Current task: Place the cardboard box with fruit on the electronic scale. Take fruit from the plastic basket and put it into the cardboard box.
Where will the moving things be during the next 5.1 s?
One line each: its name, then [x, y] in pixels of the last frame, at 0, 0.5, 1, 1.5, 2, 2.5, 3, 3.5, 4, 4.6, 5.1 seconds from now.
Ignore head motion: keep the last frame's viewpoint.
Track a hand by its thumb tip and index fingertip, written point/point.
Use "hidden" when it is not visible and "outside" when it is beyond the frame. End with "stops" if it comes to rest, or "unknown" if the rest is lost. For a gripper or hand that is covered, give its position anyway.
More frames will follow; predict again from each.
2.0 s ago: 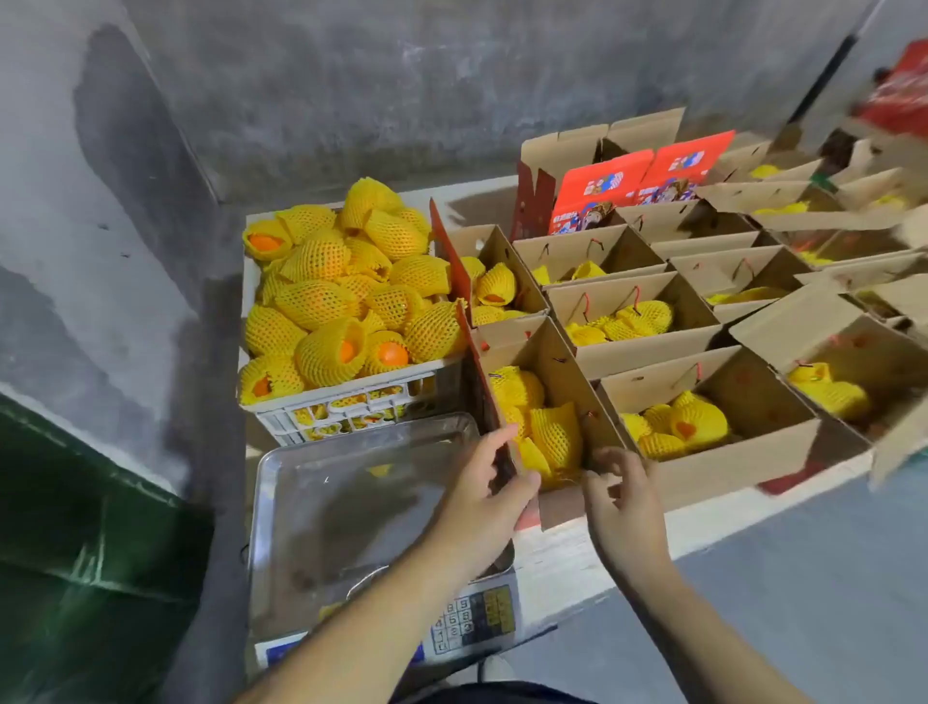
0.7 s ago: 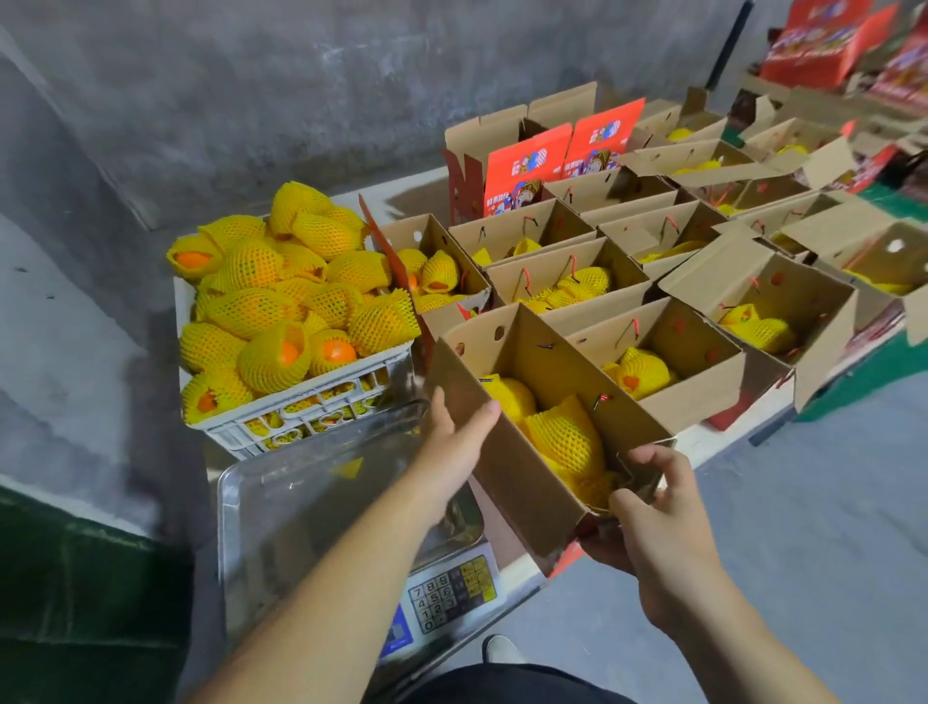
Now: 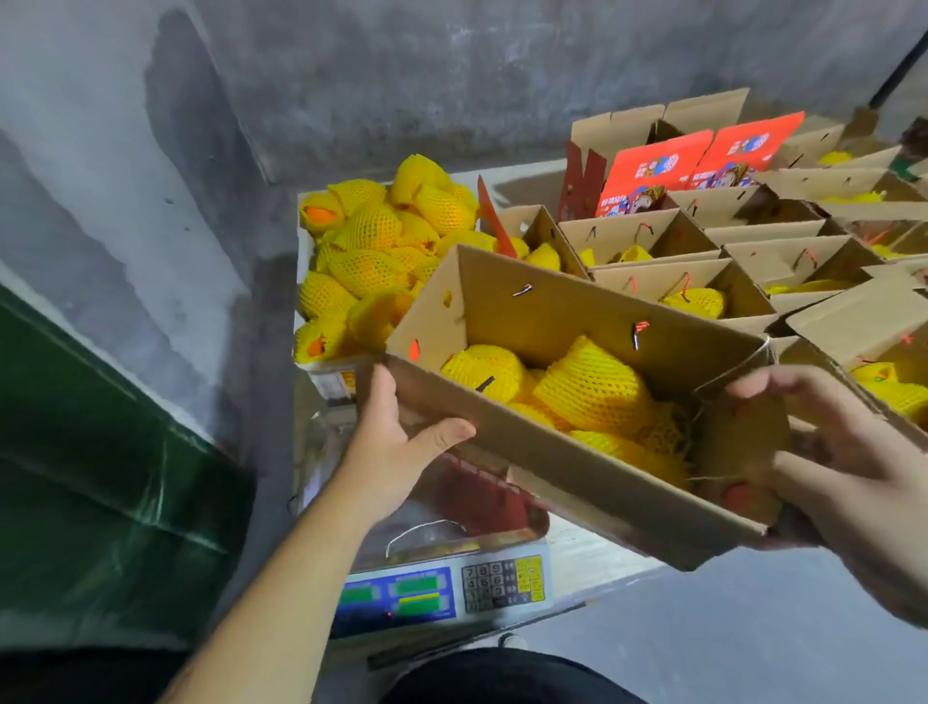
open cardboard fruit box: [580, 406] [395, 416] [411, 433] [427, 448] stops
fruit in yellow foam net: [380, 316] [380, 316] [380, 316] [380, 316] [380, 316] [380, 316] [380, 316] [391, 308] [376, 273] [329, 256] hidden
fruit in yellow foam net: [485, 302] [485, 302] [485, 302] [485, 302] [485, 302] [485, 302] [485, 302] [470, 308] [463, 274] [411, 313] [392, 399]
left hand: [476, 419]/[412, 356] [338, 483]/[260, 430] [362, 515]/[262, 460] [282, 585]/[283, 552] [249, 618]/[263, 594] [263, 580]/[281, 556] [358, 370]/[371, 363] [418, 334]/[390, 294] [404, 291]/[357, 250] [365, 289]/[309, 203] [353, 466]/[355, 366]
right hand: [745, 477]/[727, 401] [525, 395]/[491, 392] [502, 426]/[501, 401] [406, 581]/[403, 516] [399, 609]/[367, 583] [383, 574]/[356, 541] [423, 384]/[411, 333] [444, 330]/[481, 284] [444, 297]/[479, 264] [364, 345]/[404, 286] [344, 437]/[387, 366]

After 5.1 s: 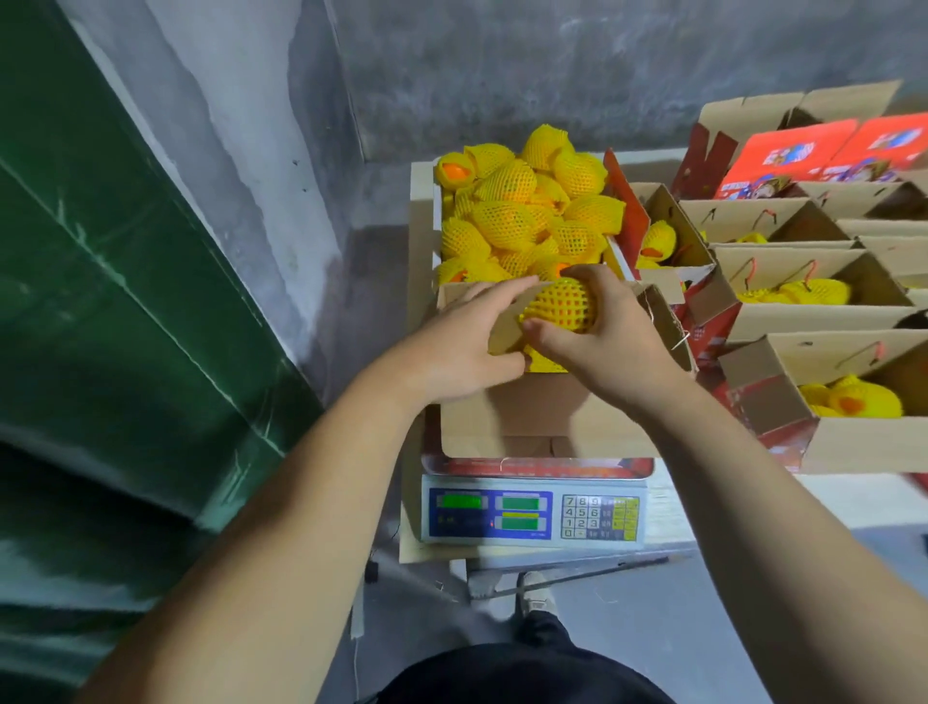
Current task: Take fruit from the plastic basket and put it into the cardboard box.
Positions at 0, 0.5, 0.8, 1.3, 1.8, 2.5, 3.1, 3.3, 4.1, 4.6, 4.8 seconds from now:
fruit in yellow foam net: [558, 308] [510, 331] [505, 358] [505, 358] [561, 360] [561, 360] [561, 360] [561, 360] [561, 360] hidden hidden
fruit in yellow foam net: [506, 224] [506, 224] [506, 224] [506, 224] [506, 224] [506, 224] [501, 227] [516, 225] [469, 268] hidden hidden
fruit in yellow foam net: hidden hidden hidden hidden hidden hidden [578, 244] [596, 218] [577, 278] [533, 331] [498, 338]
left hand: [525, 355]/[532, 275] [507, 377]/[497, 303] [503, 371]/[503, 325] [499, 356]/[486, 294] [501, 314]/[510, 292] [541, 244]/[545, 230] [501, 257]/[515, 219] [533, 241]/[511, 195] [464, 225]/[451, 277] [530, 334]/[518, 289] [500, 371]/[488, 305]
right hand: [526, 327]/[560, 278] [468, 341]/[484, 317] [474, 335]/[473, 321] [489, 326]/[485, 322] [556, 307]/[581, 268] [564, 250]/[556, 222] [586, 264]/[582, 231] [584, 248]/[594, 207] [540, 275]/[567, 253] [550, 282]/[540, 274] [504, 315]/[509, 309]

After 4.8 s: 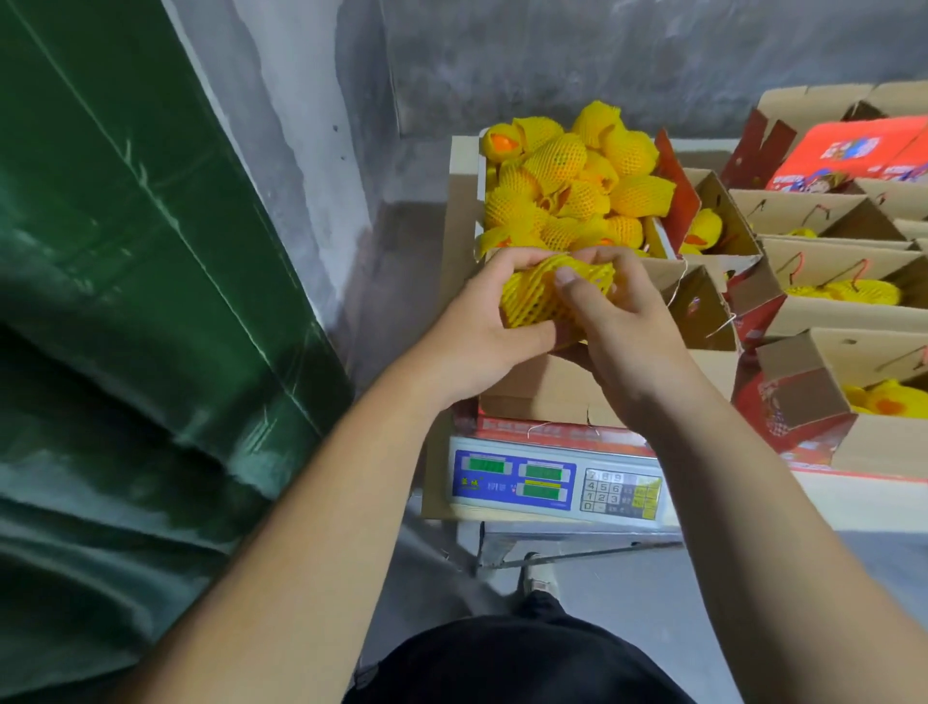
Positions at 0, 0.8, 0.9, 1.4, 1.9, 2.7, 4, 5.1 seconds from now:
fruit in yellow foam net: [554, 295] [533, 348] [536, 350] [552, 322] [679, 272] hidden [669, 309] [669, 309]
fruit in yellow foam net: [510, 240] [510, 240] [510, 240] [510, 240] [510, 240] [510, 240] [510, 240] [547, 235]
left hand: [552, 328]/[545, 264] [524, 396]/[522, 322] [532, 400]/[526, 324] [552, 375]/[540, 285] [576, 279]/[580, 259] [573, 279]/[580, 268] [523, 341]/[546, 335] [549, 256]/[523, 215]
right hand: [563, 271]/[569, 266] [532, 333]/[538, 330] [540, 331]/[546, 331] [559, 299]/[553, 279] [666, 243]/[666, 230] [602, 281]/[589, 264] [575, 344]/[563, 321] [575, 267]/[596, 220]

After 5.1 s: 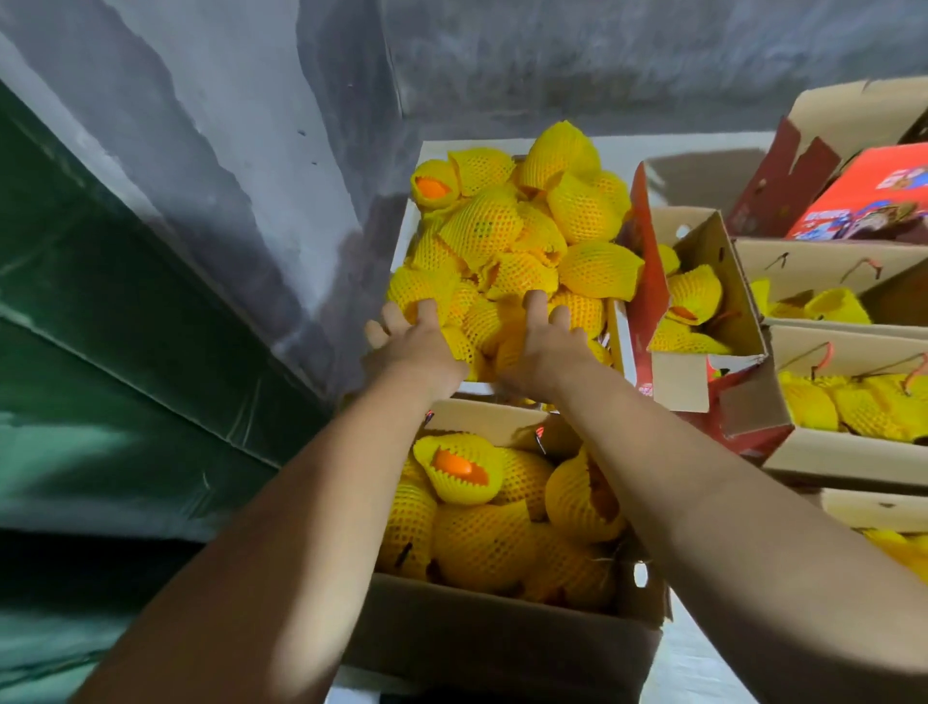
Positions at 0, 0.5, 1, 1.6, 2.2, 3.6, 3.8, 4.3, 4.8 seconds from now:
fruit in yellow foam net: [450, 348] [427, 322] [438, 312] [438, 350] hidden [496, 480] stops
fruit in yellow foam net: [515, 348] [519, 337] [542, 306] [594, 321] [437, 519] [264, 655] [294, 682] [434, 495] [368, 460]
left hand: [458, 369]/[429, 310] [457, 355]/[398, 297] [467, 335]/[407, 280] [457, 372]/[401, 309] [361, 630]/[355, 511] outside outside [200, 679]/[208, 587] [195, 647]/[218, 593]
right hand: [496, 381]/[529, 312] [490, 366]/[543, 311] [508, 330]/[560, 278] [548, 341]/[598, 290] [329, 622]/[374, 527] outside outside [207, 662]/[342, 563] [341, 559]/[330, 506]

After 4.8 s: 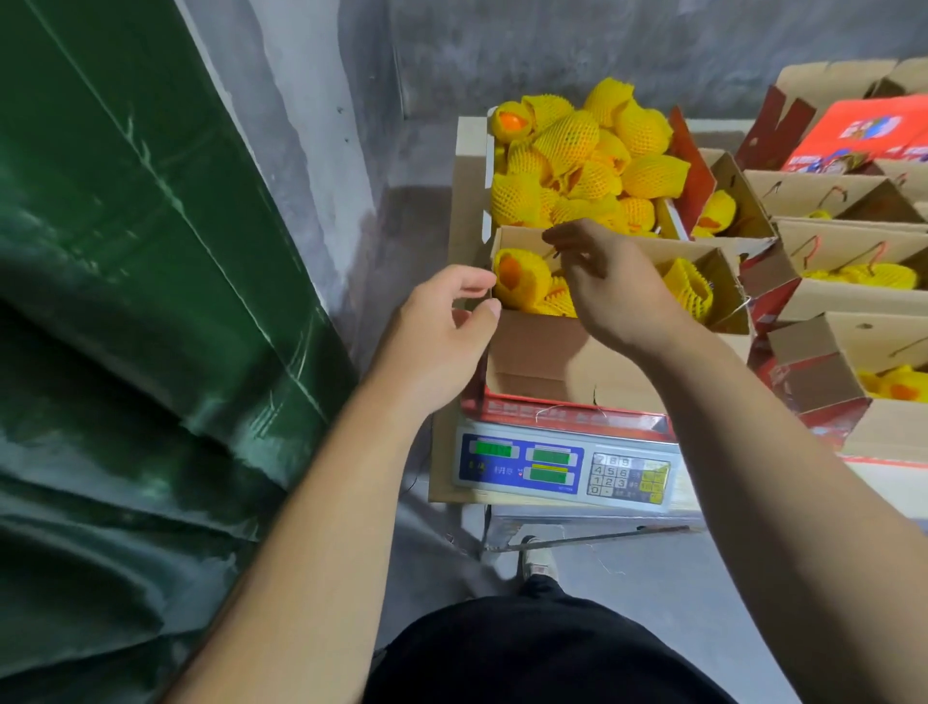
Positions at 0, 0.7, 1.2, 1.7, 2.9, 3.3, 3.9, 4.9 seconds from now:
fruit in yellow foam net: [519, 200] [519, 200] [519, 200] hidden [618, 151] [679, 297] stops
fruit in yellow foam net: [654, 176] [654, 176] [654, 176] [654, 176] [705, 172] [727, 214] [564, 290] [512, 340]
left hand: [490, 299]/[496, 275] [493, 335]/[501, 320] [528, 282]/[539, 274] [578, 180]/[581, 169] [643, 112]/[621, 124] [626, 247]/[612, 227] [557, 327]/[551, 261] [523, 396]/[507, 313]
right hand: [571, 258]/[548, 242] [509, 336]/[480, 312] [561, 290]/[518, 261] [629, 192]/[612, 161] [713, 146]/[720, 126] [740, 185]/[743, 177] [569, 258]/[581, 255] [532, 305]/[539, 315]

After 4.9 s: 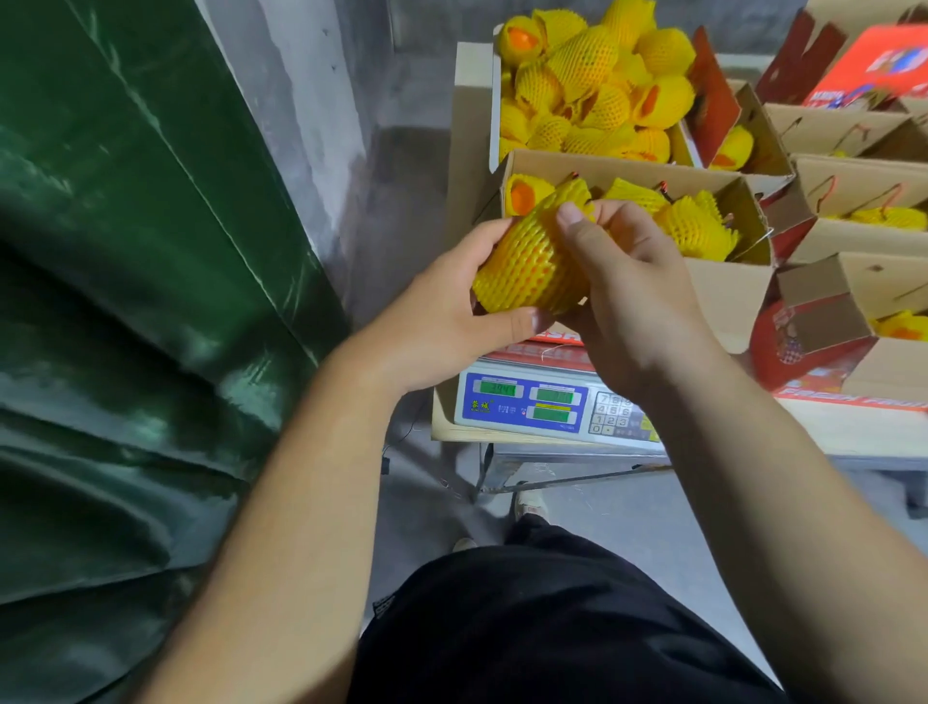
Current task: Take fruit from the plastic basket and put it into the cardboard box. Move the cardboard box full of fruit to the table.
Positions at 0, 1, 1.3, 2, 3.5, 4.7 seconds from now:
open cardboard fruit box: [631, 254] [631, 254] [631, 254] [631, 254] [888, 284] outside
fruit in yellow foam net: hidden hidden hidden hidden [763, 229] outside
fruit in yellow foam net: [634, 199] [634, 199] [634, 199] [634, 199] outside outside
fruit in yellow foam net: [528, 195] [528, 195] [528, 195] [528, 195] [799, 167] outside
fruit in yellow foam net: [696, 229] [696, 229] [696, 229] [696, 229] outside outside
fruit in yellow foam net: [534, 258] [619, 202] [586, 224] hidden [852, 246] outside
left hand: [546, 315]/[528, 231] [511, 259]/[506, 210] [520, 245]/[526, 211] [529, 254]/[539, 226] [758, 161]/[810, 117] outside
right hand: [560, 217]/[565, 229] [599, 204]/[628, 161] [559, 234]/[561, 193] [553, 247]/[545, 216] outside outside

